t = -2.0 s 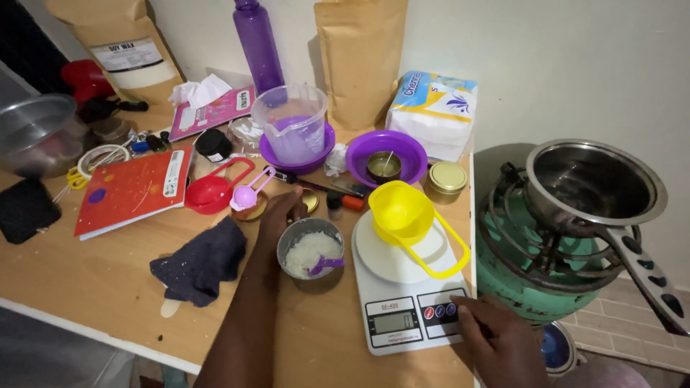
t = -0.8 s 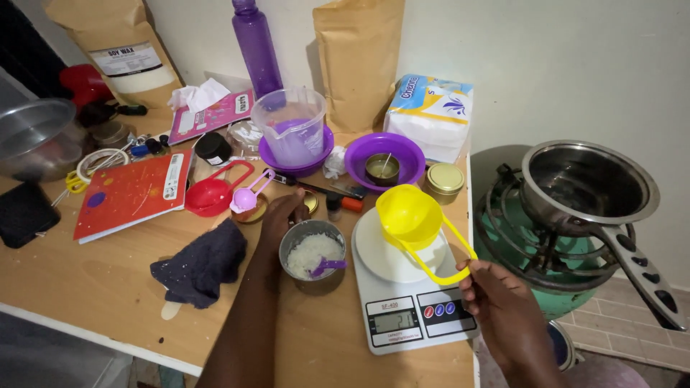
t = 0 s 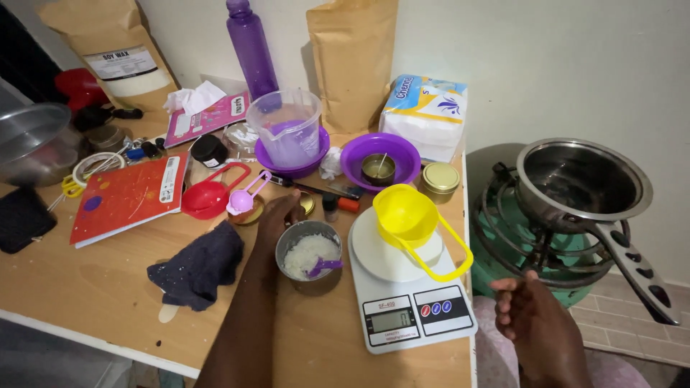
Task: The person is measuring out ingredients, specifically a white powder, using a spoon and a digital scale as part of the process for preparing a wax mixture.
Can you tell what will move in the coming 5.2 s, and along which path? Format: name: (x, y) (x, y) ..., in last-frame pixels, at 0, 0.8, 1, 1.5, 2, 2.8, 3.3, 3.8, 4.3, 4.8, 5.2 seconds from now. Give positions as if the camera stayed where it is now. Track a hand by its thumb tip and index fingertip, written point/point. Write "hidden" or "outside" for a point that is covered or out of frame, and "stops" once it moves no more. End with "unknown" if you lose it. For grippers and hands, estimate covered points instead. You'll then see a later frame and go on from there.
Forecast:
small purple measuring spoon: (323, 265) (323, 265) (323, 265) (323, 265) (323, 265) (323, 265) (326, 269) (337, 241) (326, 265) (318, 262) (333, 248)
right hand: (532, 271)/(493, 287) (455, 321)/(448, 312) (453, 322)/(447, 318) (455, 320)/(446, 318) (432, 314)/(450, 331) (416, 312)/(429, 334) (335, 277)/(340, 274) (354, 269)/(341, 250) (346, 270)/(335, 271) (344, 267)/(334, 264) (367, 252)/(355, 251)

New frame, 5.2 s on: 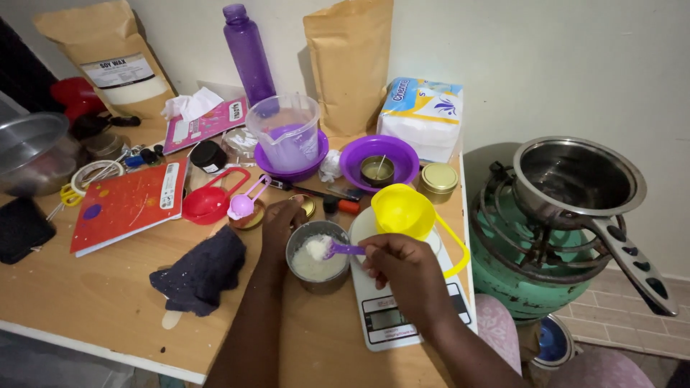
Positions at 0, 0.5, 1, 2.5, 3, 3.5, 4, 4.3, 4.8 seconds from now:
small purple measuring spoon: (336, 249) (401, 204) (422, 206) (414, 221) (417, 205) (333, 240) (322, 256) (318, 265) (323, 262)
right hand: (371, 251)/(358, 251) (442, 215)/(430, 208) (453, 214)/(444, 208) (438, 225)/(431, 215) (453, 216)/(449, 212) (346, 250)/(345, 249) (355, 281)/(334, 268) (339, 277)/(322, 270) (343, 251)/(347, 266)

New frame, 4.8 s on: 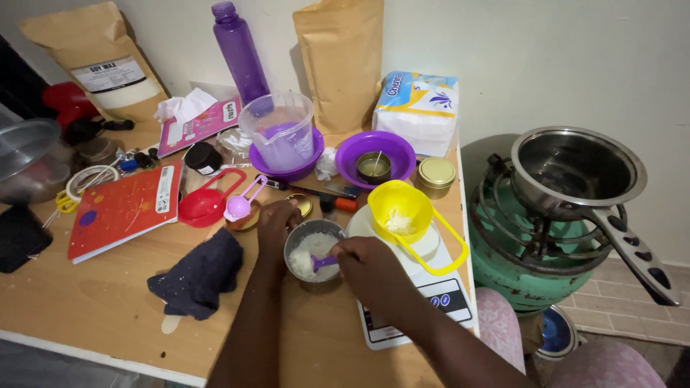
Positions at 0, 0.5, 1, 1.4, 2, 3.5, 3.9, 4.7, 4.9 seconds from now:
small purple measuring spoon: (320, 262) (338, 251) (337, 251) (337, 247) (408, 206) (417, 211) stops
right hand: (339, 250)/(343, 265) (365, 244)/(352, 254) (365, 245)/(351, 253) (366, 238)/(352, 246) (443, 209)/(428, 214) (433, 214)/(429, 208) (434, 217)/(429, 207) (430, 226)/(427, 213) (434, 228)/(431, 213)

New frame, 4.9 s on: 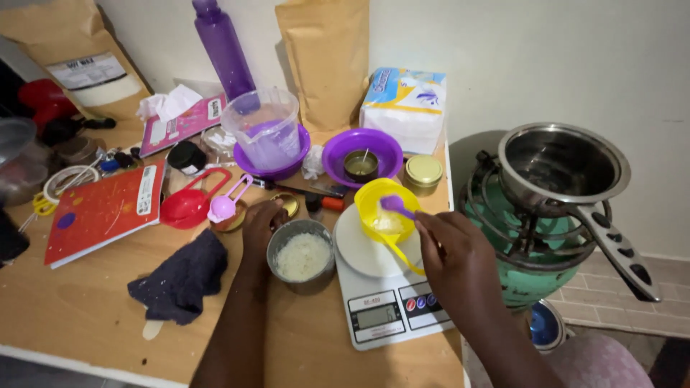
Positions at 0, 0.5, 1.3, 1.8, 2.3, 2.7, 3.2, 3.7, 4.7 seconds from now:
small purple measuring spoon: (399, 207) (406, 211) (318, 234) (310, 255) (305, 262) (303, 261) (316, 256) (317, 252) (408, 204)
right hand: (419, 226)/(416, 211) (428, 220)/(427, 206) (339, 239)/(329, 238) (327, 265)/(321, 261) (325, 251)/(317, 262) (329, 246)/(327, 266) (346, 244)/(339, 268) (350, 240)/(336, 248) (446, 202)/(431, 204)

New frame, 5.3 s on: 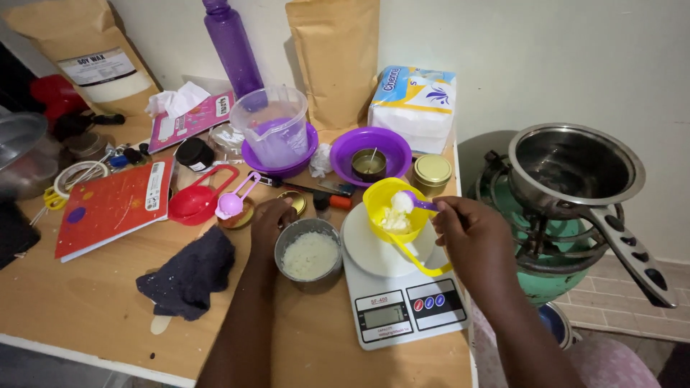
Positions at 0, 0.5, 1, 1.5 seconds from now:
right hand: (443, 207)/(435, 202) (434, 217)/(428, 206) stops

